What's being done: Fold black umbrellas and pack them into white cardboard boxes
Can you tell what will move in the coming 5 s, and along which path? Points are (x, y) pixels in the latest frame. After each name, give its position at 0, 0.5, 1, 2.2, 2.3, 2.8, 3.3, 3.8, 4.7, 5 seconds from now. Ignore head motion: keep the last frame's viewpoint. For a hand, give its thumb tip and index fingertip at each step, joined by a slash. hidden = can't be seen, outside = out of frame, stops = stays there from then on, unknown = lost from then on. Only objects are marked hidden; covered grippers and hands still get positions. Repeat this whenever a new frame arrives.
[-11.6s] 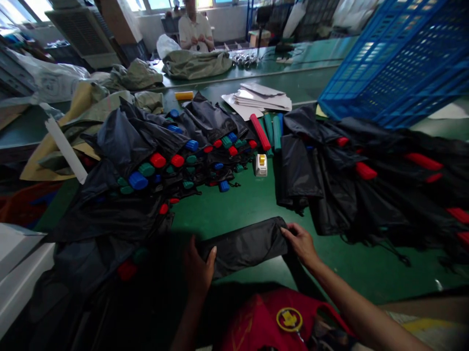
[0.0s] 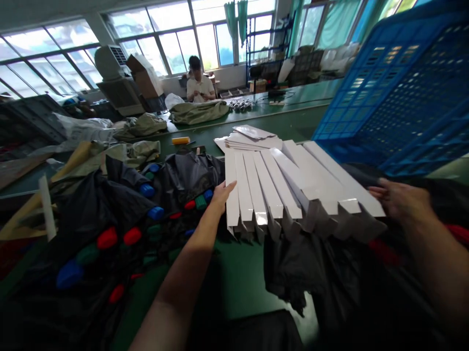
black drawstring umbrella pouch: (245, 333) (245, 333) (245, 333) hidden hidden outside outside outside outside outside
long white cardboard box: (232, 190) (235, 188) (226, 179) outside outside outside (154, 327) (162, 347) outside outside
left hand: (238, 181)/(236, 180) (245, 184)/(236, 176) (233, 170)/(232, 167) outside outside outside/(154, 322) (170, 329)/(177, 277) outside/(188, 308) (239, 328)/(241, 307) (269, 340)/(286, 318)
right hand: (394, 175)/(385, 181) (256, 253)/(246, 233) (246, 239)/(250, 247) outside (237, 328)/(238, 308) outside outside outside outside outside

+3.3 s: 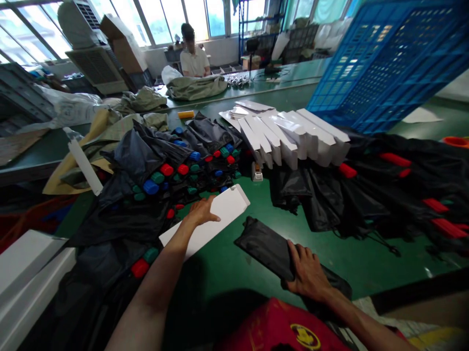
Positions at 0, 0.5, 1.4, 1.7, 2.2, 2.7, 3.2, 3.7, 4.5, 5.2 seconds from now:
black drawstring umbrella pouch: (289, 259) (307, 265) (311, 268) (310, 266) (307, 265) (309, 250) (297, 252) (294, 253) (265, 247) (270, 235)
long white cardboard box: (205, 223) (212, 234) (223, 247) (223, 248) (219, 248) (221, 246) (211, 259) (206, 264) (202, 261) (227, 252)
left hand: (218, 220)/(215, 197) (220, 238)/(225, 213) (260, 218)/(259, 212) (279, 218)/(287, 211) (273, 222)/(274, 212) (273, 218)/(274, 206) (265, 239)/(264, 225) (246, 232)/(247, 229) (243, 224)/(242, 223) (198, 241)/(180, 248)
right hand: (288, 275)/(288, 239) (302, 277)/(312, 246) (300, 274)/(319, 252) (300, 273)/(320, 251) (299, 277)/(315, 249) (298, 262)/(311, 235) (306, 272)/(299, 239) (308, 270)/(293, 236) (263, 271)/(248, 232) (268, 230)/(269, 224)

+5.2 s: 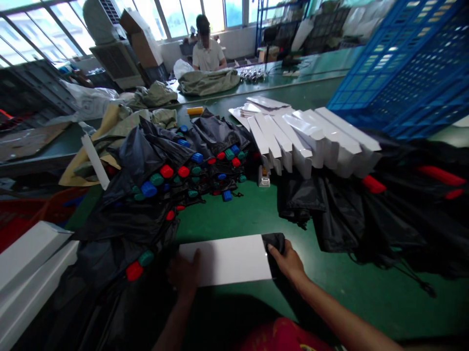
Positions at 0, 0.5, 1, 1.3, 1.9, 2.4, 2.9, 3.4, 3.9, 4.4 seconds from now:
black drawstring umbrella pouch: (273, 250) (282, 83) (230, 171) (231, 169) (237, 166) (243, 167) hidden hidden hidden (253, 158)
long white cardboard box: (226, 260) (259, 140) (236, 184) (238, 185) (239, 183) (247, 183) (247, 183) (252, 186) (250, 185) (250, 182)
left hand: (195, 248)/(176, 253) (206, 186)/(208, 179) (199, 196)/(199, 185) (233, 174)/(222, 159) (227, 162)/(217, 159) (229, 163)/(213, 154) (262, 165)/(257, 163) (268, 152)/(263, 157) (256, 150)/(262, 153) (245, 132)/(252, 140)
right hand: (270, 245)/(273, 237) (265, 128)/(288, 75) (231, 185)/(224, 170) (246, 179)/(238, 164) (279, 174)/(300, 176) (343, 110)/(341, 124) (316, 106)/(301, 123) (256, 120)/(253, 159) (263, 165)/(281, 146) (259, 155)/(258, 153)

